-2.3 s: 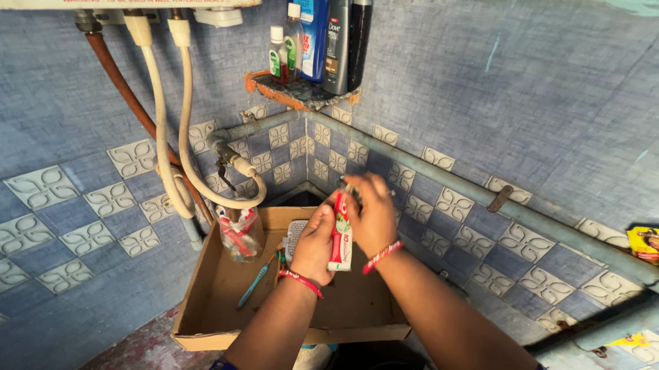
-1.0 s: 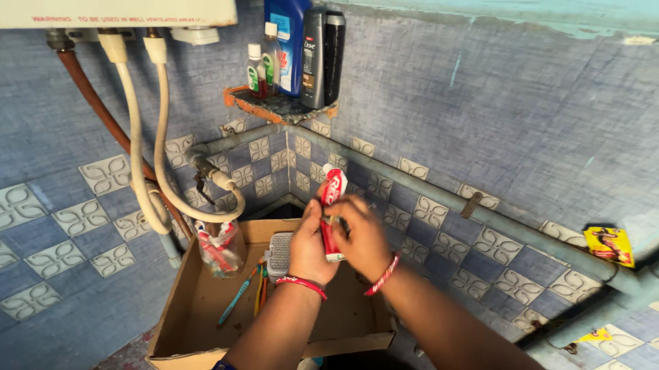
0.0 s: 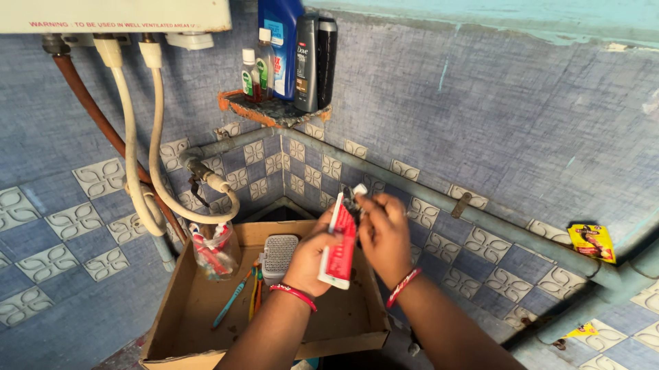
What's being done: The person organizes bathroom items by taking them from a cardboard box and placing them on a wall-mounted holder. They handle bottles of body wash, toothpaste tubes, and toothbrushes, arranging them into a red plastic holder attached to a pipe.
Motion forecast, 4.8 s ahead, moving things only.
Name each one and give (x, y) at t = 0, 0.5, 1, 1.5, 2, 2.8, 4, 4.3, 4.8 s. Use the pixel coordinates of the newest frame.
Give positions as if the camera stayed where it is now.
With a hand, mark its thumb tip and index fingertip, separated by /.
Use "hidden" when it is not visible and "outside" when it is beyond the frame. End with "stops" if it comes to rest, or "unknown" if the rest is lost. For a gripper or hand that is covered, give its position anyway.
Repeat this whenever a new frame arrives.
red and white toothpaste tube: (340, 241) (351, 243) (363, 248) (350, 258) (344, 245) (379, 234) hidden hidden hidden
small dark cleaning rag: (351, 203) (356, 212) (377, 201) (360, 217) (343, 233) (432, 240) hidden hidden hidden
left hand: (336, 237)/(345, 205) (351, 255)/(359, 210) (361, 265)/(372, 219) (339, 224)/(345, 205) (321, 208)/(324, 193) (355, 194)/(367, 184) (595, 296)/(596, 291) outside outside
right hand: (362, 220)/(356, 198) (358, 220)/(358, 204) (371, 201)/(372, 191) (358, 230)/(357, 209) (349, 251)/(343, 230) (428, 240)/(425, 225) unknown

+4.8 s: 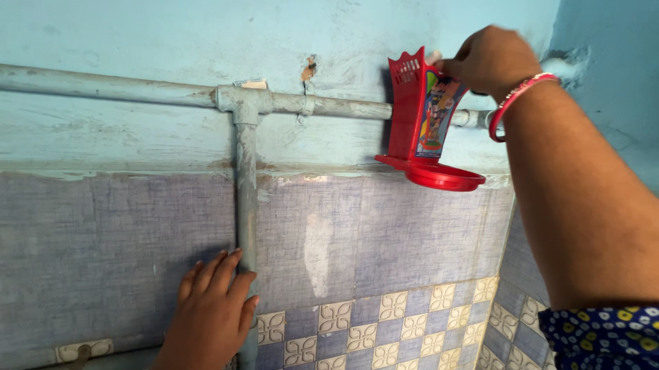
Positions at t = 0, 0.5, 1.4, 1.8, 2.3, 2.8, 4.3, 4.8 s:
small dark cleaning rag: (431, 99) (374, 153) outside outside outside outside outside outside
left hand: (254, 297)/(253, 272) (214, 322)/(208, 301) outside unknown
right hand: (444, 61)/(463, 64) (348, 128)/(352, 128) outside outside outside outside outside outside

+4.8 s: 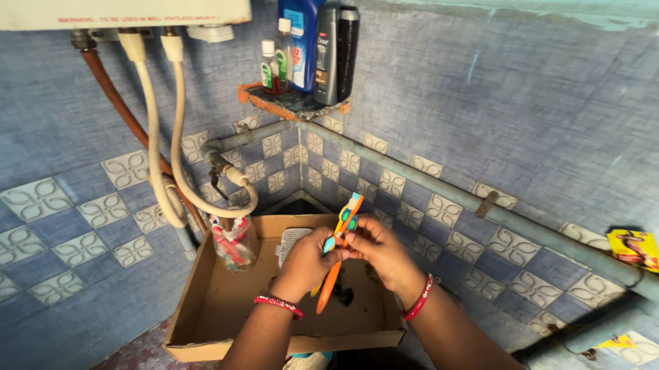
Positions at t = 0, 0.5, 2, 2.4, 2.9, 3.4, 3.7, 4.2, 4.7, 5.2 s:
orange toothbrush: (333, 273) (362, 273) (395, 247) (473, 263) (616, 268) hidden hidden hidden hidden hidden
blue and orange toothbrush: (335, 236) (355, 242) (285, 303) stops
yellow toothbrush: (326, 265) (355, 233) (283, 293) stops
left hand: (348, 253)/(337, 243) (373, 260)/(370, 252) (393, 257)/(392, 250) (467, 272)/(463, 268) (501, 289)/(506, 278) (585, 291)/(584, 277) outside outside outside outside
right hand: (350, 236)/(345, 228) (390, 213)/(376, 224) (418, 227)/(412, 223) (485, 249)/(479, 244) outside unknown

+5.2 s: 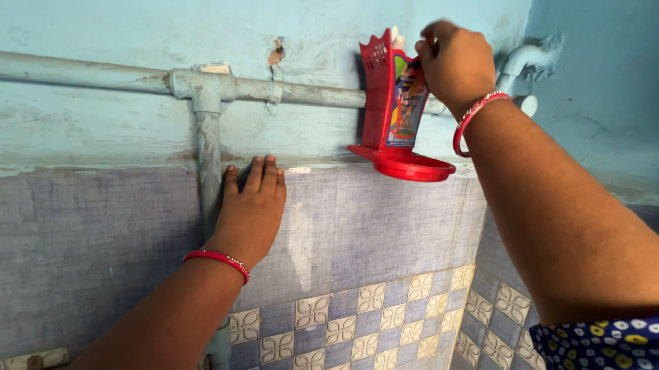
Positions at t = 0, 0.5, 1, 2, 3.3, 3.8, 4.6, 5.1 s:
orange toothbrush: (429, 49) (434, 65) stops
left hand: (265, 212)/(278, 171) (277, 227)/(284, 186) (214, 348)/(208, 296) outside unknown
right hand: (421, 44)/(430, 29) (335, 147)/(344, 104) (188, 296)/(170, 269) outside outside outside outside outside

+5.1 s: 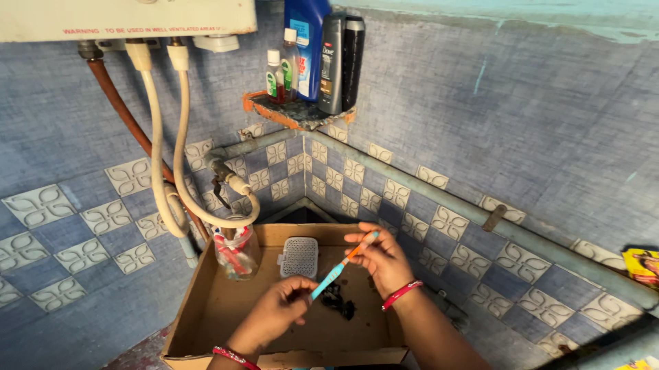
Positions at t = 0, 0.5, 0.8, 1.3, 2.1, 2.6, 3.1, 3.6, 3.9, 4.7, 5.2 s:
blue and orange toothbrush: (340, 267) (380, 270) (416, 273) (494, 296) outside hidden hidden hidden hidden hidden hidden
left hand: (310, 301)/(318, 291) (344, 294)/(351, 285) (377, 295)/(382, 287) (444, 315)/(448, 308) (524, 359)/(521, 358) outside outside outside outside outside outside
right hand: (364, 246)/(361, 228) (419, 235)/(407, 237) (476, 241)/(442, 246) (535, 282)/(526, 267) outside unknown

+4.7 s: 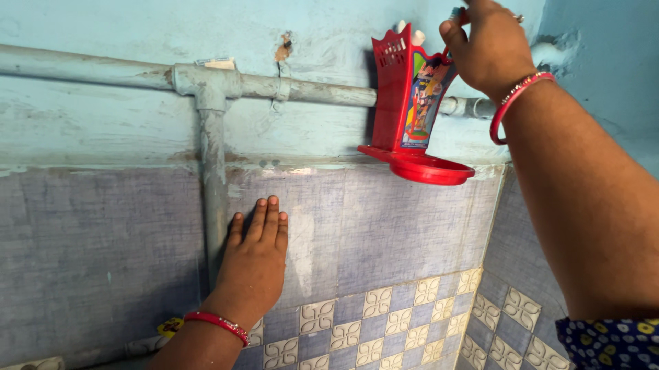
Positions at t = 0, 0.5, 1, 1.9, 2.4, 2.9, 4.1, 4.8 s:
strip of yellow sachets: hidden hidden outside outside (362, 266) outside outside outside
left hand: (273, 252)/(283, 213) (277, 263)/(274, 214) (283, 265)/(274, 220) (290, 271)/(279, 223) (296, 350)/(259, 271) outside outside outside
right hand: (446, 24)/(462, 9) (540, 18)/(552, 18) outside outside (372, 209)/(447, 116) outside/(25, 350) outside outside

